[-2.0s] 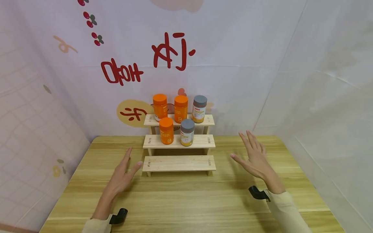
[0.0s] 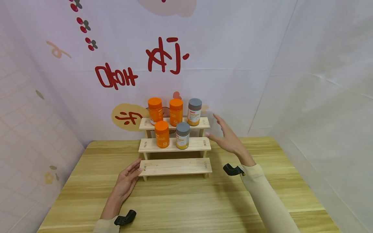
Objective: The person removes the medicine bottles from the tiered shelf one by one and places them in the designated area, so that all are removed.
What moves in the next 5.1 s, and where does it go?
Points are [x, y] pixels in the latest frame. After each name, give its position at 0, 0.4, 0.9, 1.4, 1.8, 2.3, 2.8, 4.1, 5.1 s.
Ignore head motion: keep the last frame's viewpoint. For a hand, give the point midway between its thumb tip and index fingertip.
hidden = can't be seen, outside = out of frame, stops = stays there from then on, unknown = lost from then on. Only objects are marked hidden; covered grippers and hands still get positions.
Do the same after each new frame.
white bottle with gray cap: [194, 112] [194, 112] [194, 112] [194, 112] [194, 112] [196, 113] [203, 113] [224, 121] [226, 135]
right hand: [210, 124] [207, 117] [200, 111] [194, 109] [192, 110] [195, 110] [202, 110] [223, 118] [227, 134]

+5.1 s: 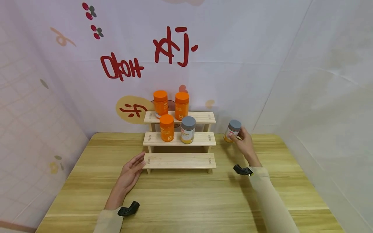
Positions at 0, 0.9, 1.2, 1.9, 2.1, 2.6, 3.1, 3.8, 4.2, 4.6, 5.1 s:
right hand: [232, 130] [234, 137] [234, 137] [238, 130] [239, 128] [237, 123] [229, 119] [217, 115] [210, 111] [204, 109] [196, 106]

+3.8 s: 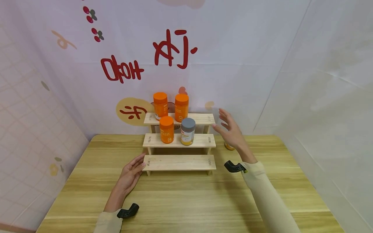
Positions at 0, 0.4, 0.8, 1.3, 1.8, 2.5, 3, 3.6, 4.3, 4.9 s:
orange medicine bottle: [181, 107] [181, 107] [181, 107] [181, 107] [181, 107] [182, 108] [183, 108] [195, 108] [207, 111] [222, 113]
right hand: [216, 116] [210, 113] [203, 111] [196, 108] [187, 105] [179, 103] [180, 103] [192, 104] [206, 106] [222, 108]

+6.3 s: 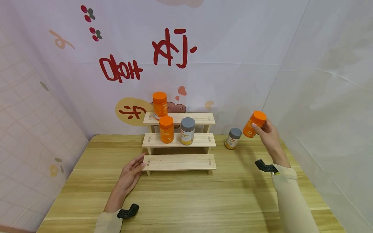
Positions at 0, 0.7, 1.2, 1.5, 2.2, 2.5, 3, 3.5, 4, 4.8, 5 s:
orange medicine bottle: [255, 124] [255, 132] [251, 139] [249, 141] stops
right hand: [256, 120] [257, 128] [254, 134] [251, 137] [254, 134] [256, 131] [255, 128] [246, 125] [235, 122] [212, 117] [207, 116]

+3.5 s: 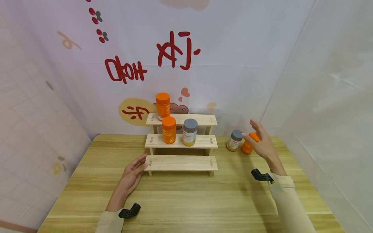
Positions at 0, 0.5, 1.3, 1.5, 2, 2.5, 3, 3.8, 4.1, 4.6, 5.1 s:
right hand: [248, 127] [237, 124] [215, 119] [210, 118] [200, 113] [190, 109] [181, 104] [166, 99] [161, 101] [161, 104] [164, 104]

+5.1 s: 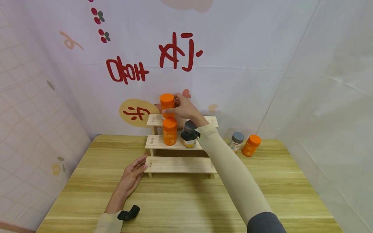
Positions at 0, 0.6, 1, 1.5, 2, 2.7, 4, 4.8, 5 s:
orange medicine bottle: [168, 107] [177, 106] [186, 105] [196, 107] [208, 111] [221, 118] [235, 140] [238, 151] [238, 152]
right hand: [165, 105] [174, 103] [184, 101] [194, 104] [206, 108] [220, 115] [236, 137] [238, 148] [238, 150]

